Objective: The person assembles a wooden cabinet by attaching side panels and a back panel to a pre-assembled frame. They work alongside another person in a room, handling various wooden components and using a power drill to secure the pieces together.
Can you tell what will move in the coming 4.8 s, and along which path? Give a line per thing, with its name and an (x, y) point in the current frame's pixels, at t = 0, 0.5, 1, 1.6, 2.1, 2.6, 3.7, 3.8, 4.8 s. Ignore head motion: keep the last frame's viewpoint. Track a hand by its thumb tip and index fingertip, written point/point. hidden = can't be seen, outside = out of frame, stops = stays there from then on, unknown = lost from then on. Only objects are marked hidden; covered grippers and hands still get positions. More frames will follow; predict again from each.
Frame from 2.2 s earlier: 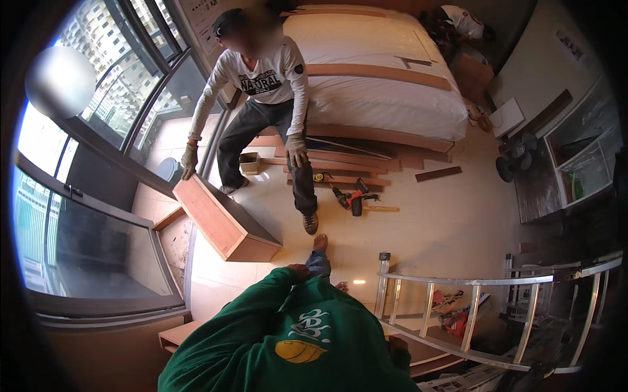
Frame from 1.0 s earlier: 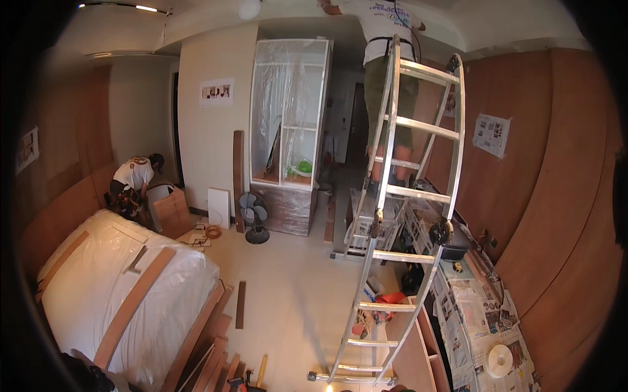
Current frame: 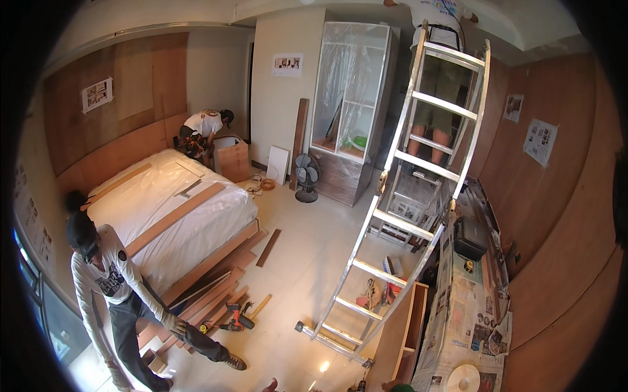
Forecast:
left hand: (274, 376)/(272, 375) outside outside outside outside outside outside outside outside
right hand: (381, 381)/(383, 385) outside outside outside outside outside outside outside (337, 384)/(343, 388)

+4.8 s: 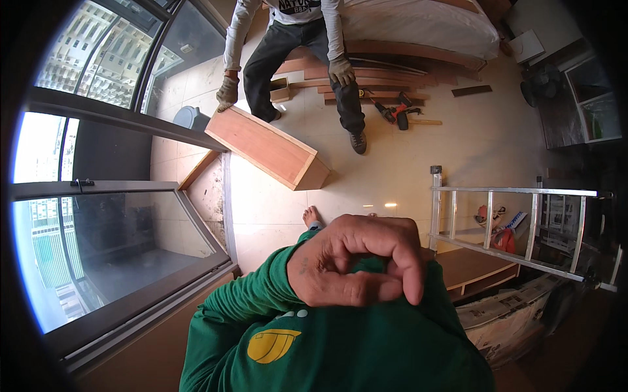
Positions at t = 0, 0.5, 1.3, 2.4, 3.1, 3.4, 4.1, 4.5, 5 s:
left hand: (397, 297)/(410, 291) outside (289, 240)/(287, 235) (305, 258)/(307, 242) (310, 262)/(310, 249) (312, 260)/(313, 250) (305, 174)/(297, 165) (300, 158)/(275, 148) (307, 166)/(275, 151)
right hand: (412, 246)/(410, 252) (422, 233)/(421, 238) (401, 248)/(399, 254) (423, 253)/(420, 260) (421, 250)/(418, 256) (424, 250)/(421, 255) (434, 274)/(429, 279) (441, 233)/(437, 239) (447, 198)/(445, 206)

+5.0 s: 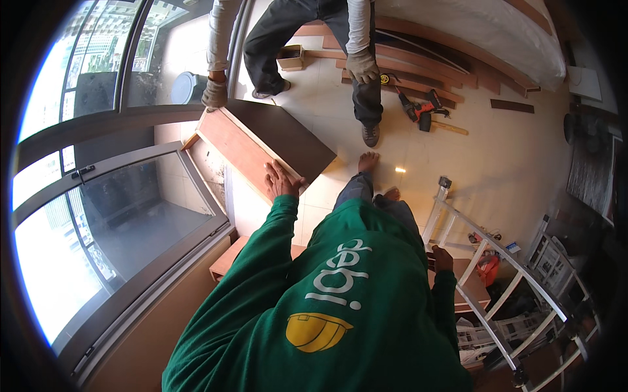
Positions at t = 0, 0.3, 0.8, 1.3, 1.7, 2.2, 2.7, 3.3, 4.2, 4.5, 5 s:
right hand: (437, 245)/(432, 248) (457, 240)/(452, 244) (473, 237)/(472, 237) (469, 236)/(467, 240) (454, 225)/(456, 215) (299, 115)/(314, 80) (453, 144)/(436, 133) (446, 102)/(483, 87) (500, 273)/(475, 264) (509, 241)/(492, 229) (430, 62)/(480, 47)

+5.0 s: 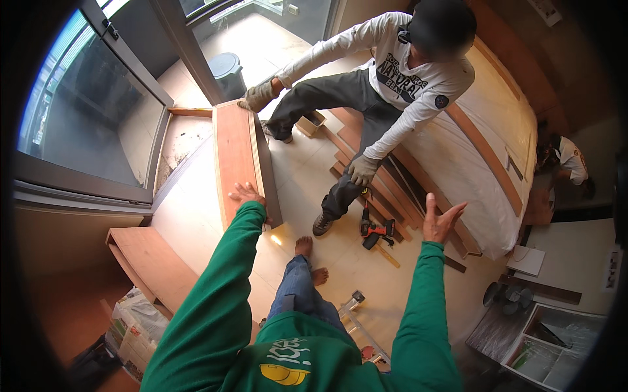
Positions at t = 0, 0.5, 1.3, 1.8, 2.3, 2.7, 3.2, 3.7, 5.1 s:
left hand: (270, 222)/(249, 186) (270, 223)/(248, 187) (270, 213)/(260, 188) (275, 213)/(263, 183) (248, 236)/(248, 233) (241, 270)/(241, 271) (255, 259)/(255, 256) (280, 245)/(279, 240) (287, 263)/(286, 257)
right hand: (428, 199)/(464, 206) (283, 244)/(305, 224) (267, 225)/(269, 223) (272, 227)/(280, 232) (284, 350)/(279, 350) (260, 363)/(252, 364) (262, 360)/(253, 357) (277, 349)/(273, 343) (315, 355)/(308, 353)

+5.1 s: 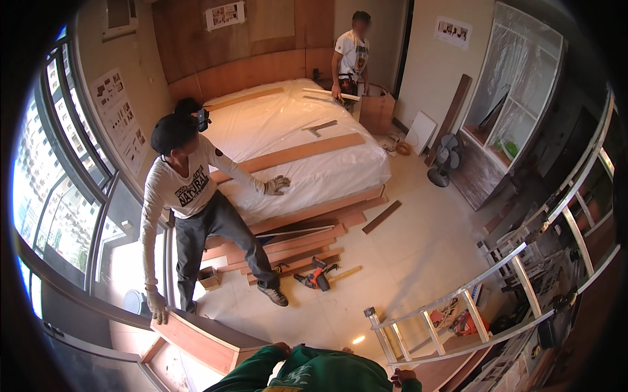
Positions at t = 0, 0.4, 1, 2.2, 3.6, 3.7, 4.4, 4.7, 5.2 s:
dark-faced wooden cabinet panel: (218, 330) (218, 330) (218, 330) (218, 330) (214, 326) (212, 325) (212, 317) stops
left hand: (291, 357)/(288, 355) (271, 346)/(262, 348) (272, 352)/(258, 348) (255, 380)/(254, 370) (231, 353)/(216, 335) (232, 351)/(216, 334) (224, 322)/(216, 328) (218, 305)/(211, 319) (224, 319)/(225, 323)
right hand: (397, 369)/(394, 374) (397, 363)/(394, 368) (396, 367)/(394, 372) (362, 331)/(364, 335) (240, 353)/(252, 352) (241, 353)/(252, 352) (257, 332)/(262, 334) (251, 333)/(263, 327) (248, 348)/(257, 346)

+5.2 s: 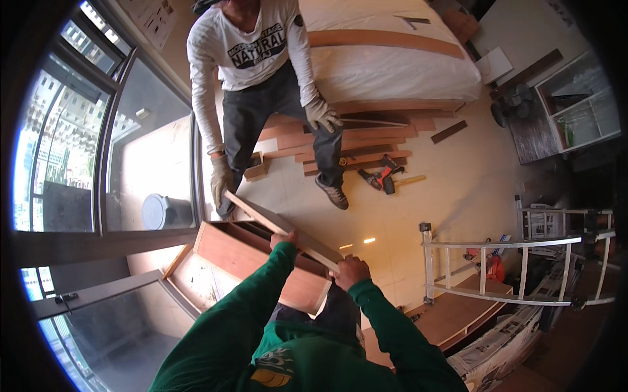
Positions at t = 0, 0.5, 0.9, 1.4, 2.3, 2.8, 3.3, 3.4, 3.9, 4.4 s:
dark-faced wooden cabinet panel: (285, 233) (361, 250) (408, 257) (409, 245) (325, 229) (277, 234) (300, 244) (323, 242) (429, 255) (389, 238)
left hand: (297, 232)/(293, 235) (370, 263)/(358, 266) (409, 263)/(396, 255) (418, 259)/(406, 246) (346, 233)/(340, 236) (298, 228)/(292, 230) (327, 255)/(315, 257) (348, 259)/(335, 261) (428, 257)/(419, 244) (375, 237)/(386, 231)
right hand: (334, 272)/(344, 268) (374, 333)/(393, 315) (454, 307)/(443, 300) (411, 253)/(394, 236) (367, 283)/(370, 271) (332, 269)/(328, 252) (349, 301)/(352, 283) (357, 314)/(364, 295) (471, 287)/(515, 254) (454, 261)/(459, 243)

